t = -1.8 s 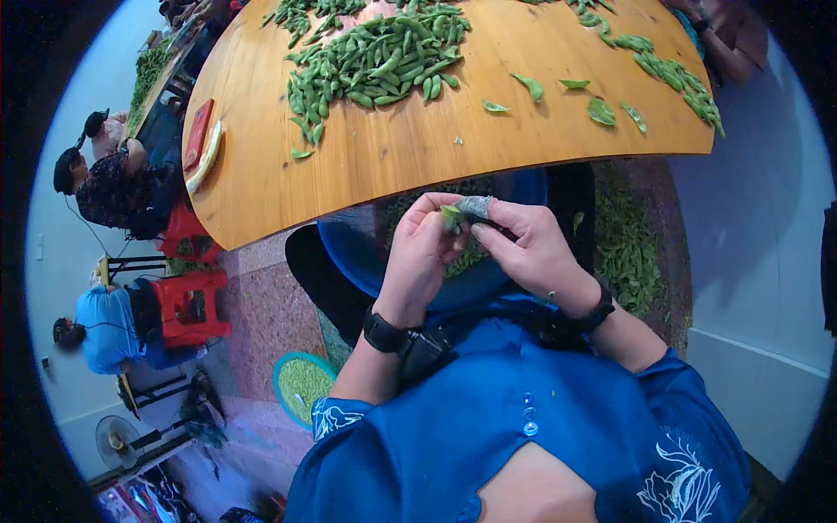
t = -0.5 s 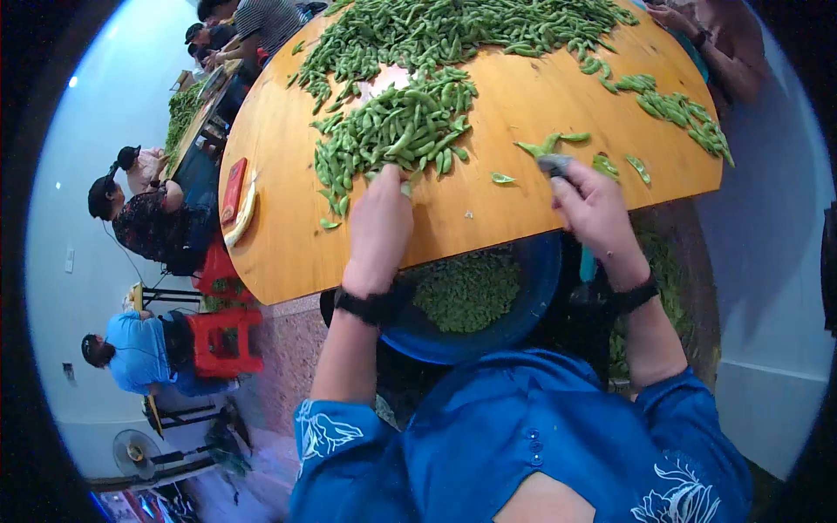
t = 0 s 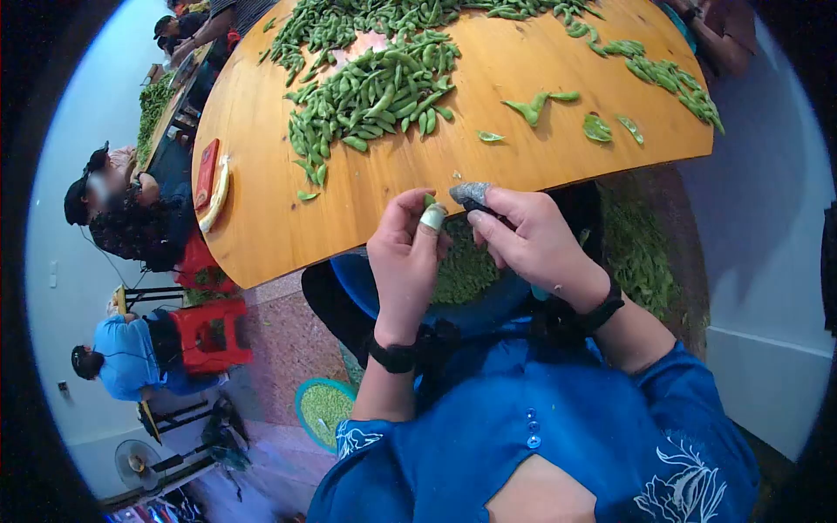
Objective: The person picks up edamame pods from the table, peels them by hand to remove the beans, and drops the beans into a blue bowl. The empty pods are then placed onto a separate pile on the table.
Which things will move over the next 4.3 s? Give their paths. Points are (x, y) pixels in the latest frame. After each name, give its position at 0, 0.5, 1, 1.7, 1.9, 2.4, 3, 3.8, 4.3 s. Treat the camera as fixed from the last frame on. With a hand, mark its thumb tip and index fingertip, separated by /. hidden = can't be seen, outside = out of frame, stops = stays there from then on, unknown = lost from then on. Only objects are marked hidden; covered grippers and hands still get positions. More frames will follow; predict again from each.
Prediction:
small teal-handled knife: (566, 257) (544, 298) (540, 299) (541, 305) (537, 307) (564, 256) (587, 206) (538, 262) (543, 289)
green edamame pod: (430, 201) (455, 227) (461, 228) (453, 227) (452, 233) (455, 219) (510, 137) stops
green edamame pod: hidden hidden hidden hidden hidden hidden hidden (450, 177) (462, 209)
left hand: (439, 213)/(440, 197) (449, 244)/(450, 197) (461, 243)/(460, 204) (456, 232)/(458, 213) (452, 234)/(454, 208) (435, 241)/(442, 211) (433, 120)/(422, 113) (447, 200)/(448, 170) (446, 236)/(457, 194)
right hand: (474, 216)/(469, 216) (475, 245)/(471, 253) (482, 232)/(481, 243) (476, 241)/(459, 233) (473, 240)/(456, 226) (477, 237)/(465, 216) (555, 129)/(549, 128) (474, 196)/(463, 207) (479, 223)/(479, 239)

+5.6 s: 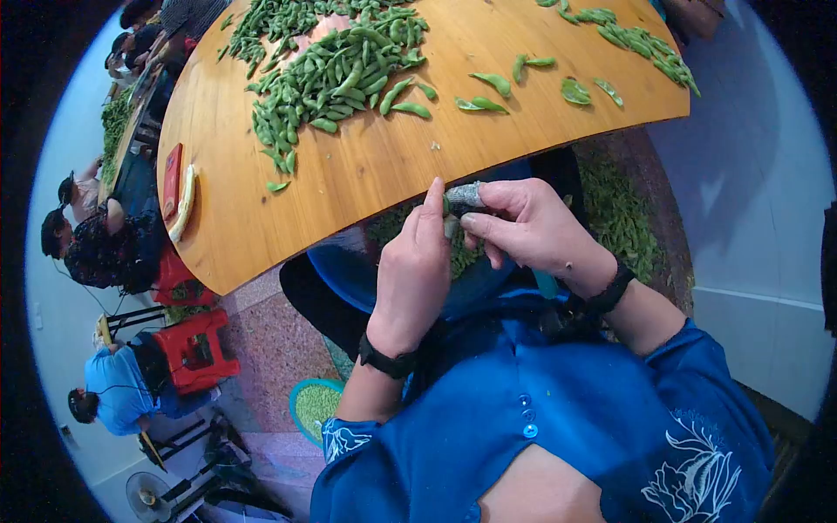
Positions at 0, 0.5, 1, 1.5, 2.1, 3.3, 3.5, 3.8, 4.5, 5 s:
small teal-handled knife: (544, 280) (536, 282) (566, 226) (588, 181) (554, 241) (525, 280) (525, 273) (532, 278) (584, 181) (563, 216)
green edamame pod: (449, 208) (440, 209) (450, 180) (528, 84) stops
green edamame pod: (411, 110) (411, 110) (411, 110) (420, 109) (458, 161) (423, 212) (427, 211) (431, 207) (524, 88) (517, 98)
long green edamame pod: (394, 95) (394, 95) (394, 95) (394, 95) (394, 95) (394, 95) (394, 95) (394, 95) (394, 95) (448, 138)
left hand: (432, 235)/(435, 180) (433, 222)/(448, 189) (431, 226)/(443, 203) (419, 127)/(419, 119) (449, 182)/(459, 133) (408, 213)/(427, 193) (411, 213)/(433, 196) (421, 213)/(435, 191) (415, 129)/(408, 110) (450, 153)/(447, 131)
right hand: (466, 220)/(455, 224) (465, 220)/(456, 228) (474, 194)/(458, 177) (552, 100)/(542, 92) (485, 170)/(474, 182) (452, 219)/(432, 215) (460, 210)/(440, 206) (467, 209)/(445, 198) (556, 96)/(541, 87) (499, 139)/(480, 144)

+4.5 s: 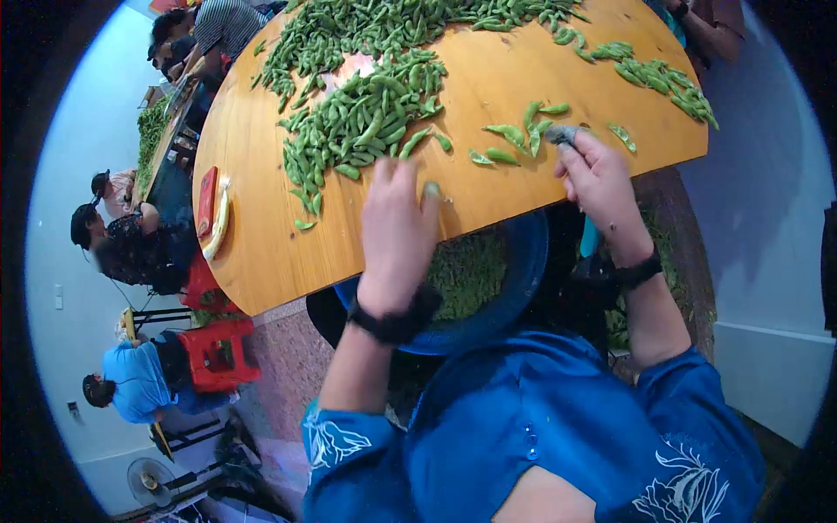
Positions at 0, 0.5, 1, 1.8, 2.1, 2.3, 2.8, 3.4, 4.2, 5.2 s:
small teal-handled knife: (588, 235) (558, 275) (542, 322) (530, 334) (533, 336) (534, 337) (539, 341) (532, 336) (533, 336) hidden
long green edamame pod: (413, 143) (459, 192) (457, 239) (442, 249) (429, 258) (431, 256) (451, 266) (454, 266) (449, 254) (443, 250)
left hand: (427, 186)/(420, 167) (456, 212)/(456, 188) (459, 264)/(452, 226) (426, 262)/(438, 251) (420, 258)/(429, 243) (433, 269)/(440, 248) (452, 287)/(442, 239) (455, 281)/(456, 245) (453, 279)/(444, 238) (444, 260)/(448, 229)
right hand: (563, 150)/(550, 140) (500, 201)/(484, 204) (477, 262)/(468, 270) (466, 267)/(458, 266) (460, 281)/(452, 271) (469, 278)/(462, 270) (469, 287)/(469, 293) (472, 279)/(458, 278) (465, 280)/(472, 293) (467, 269)/(457, 261)

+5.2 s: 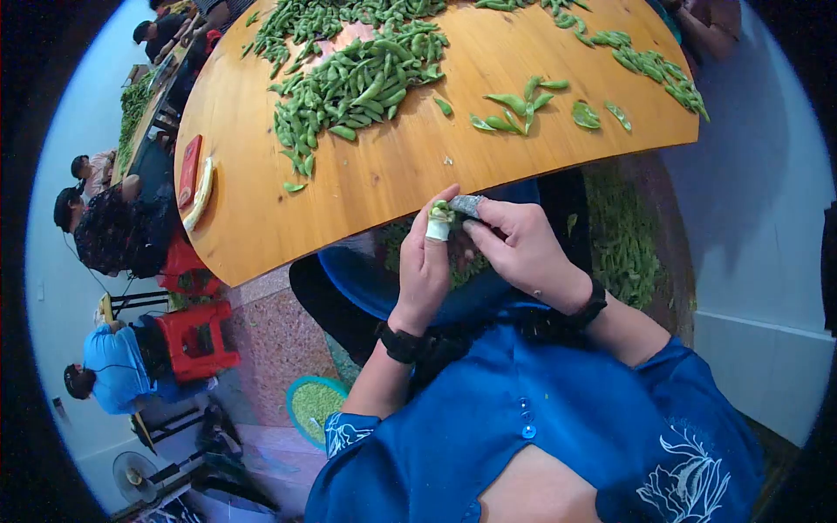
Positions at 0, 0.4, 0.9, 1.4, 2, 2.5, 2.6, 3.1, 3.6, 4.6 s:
small teal-handled knife: hidden hidden hidden (618, 274) (552, 277) (539, 294) (541, 295) (556, 292) (549, 295) (535, 300)
long green edamame pod: (442, 212) (438, 208) (550, 179) hidden hidden hidden hidden hidden hidden hidden
green edamame pod: hidden hidden hidden hidden (461, 191) (465, 215) (463, 217) (457, 227) (430, 216) (451, 230)
left hand: (446, 219)/(450, 189) (439, 218)/(460, 200) (434, 252)/(440, 236) (372, 101)/(362, 97) (464, 216)/(457, 178) (468, 234)/(462, 205) (467, 234)/(458, 207) (437, 229)/(443, 220) (438, 221)/(446, 209) (451, 248)/(450, 212)
right hand: (470, 228)/(459, 220) (466, 222)/(450, 204) (569, 194)/(556, 173) (580, 195)/(569, 175) (488, 204)/(475, 216) (484, 223)/(463, 224) (488, 221)/(468, 226) (494, 224)/(482, 220) (483, 228)/(477, 230) (468, 238)/(459, 246)

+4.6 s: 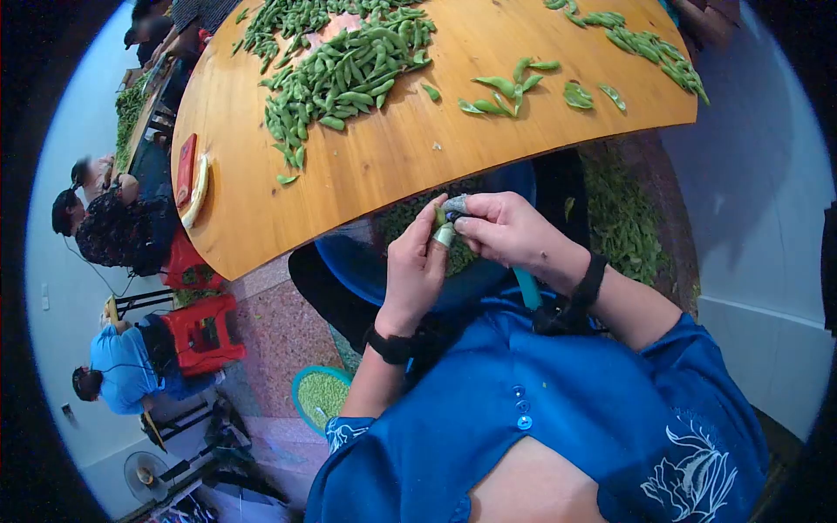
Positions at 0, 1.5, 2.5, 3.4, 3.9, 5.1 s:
small teal-handled knife: (527, 285) (518, 276) (645, 265) (545, 259) (537, 278) (519, 273)
green edamame pod: hidden hidden hidden (451, 175) (454, 197) (437, 218)
left hand: (442, 234)/(440, 197) (432, 231)/(442, 222) (385, 197)/(388, 178) (448, 195)/(447, 157) (456, 218)/(457, 181) (436, 220)/(450, 209)
right hand: (457, 223)/(448, 231) (458, 211)/(442, 212) (620, 186)/(612, 170) (476, 192)/(472, 208) (473, 209)/(453, 205) (459, 220)/(446, 220)

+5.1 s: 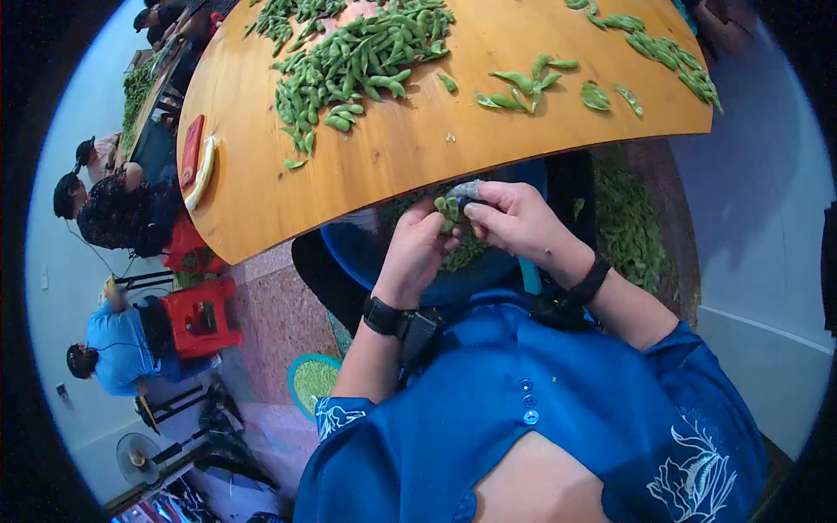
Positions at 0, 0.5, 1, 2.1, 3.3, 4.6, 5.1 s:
small teal-handled knife: (528, 272) (562, 266) (599, 260) (552, 285) (531, 280) hidden (603, 274)
green edamame pod: hidden hidden (430, 99) (468, 202) (451, 195) hidden hidden
green edamame pod: (337, 123) (337, 123) (337, 123) (337, 123) (337, 123) (337, 123) (395, 150)
left hand: (446, 213)/(461, 202) (384, 133)/(393, 109) (419, 126)/(426, 101) (461, 219)/(470, 185) (447, 206)/(457, 206) (392, 209)/(395, 190) (346, 140)/(353, 121)
right hand: (470, 214)/(457, 214) (624, 208)/(622, 193) (557, 182)/(541, 164) (493, 209)/(485, 223) (478, 203)/(462, 207) (628, 206)/(624, 195) (562, 202)/(548, 186)

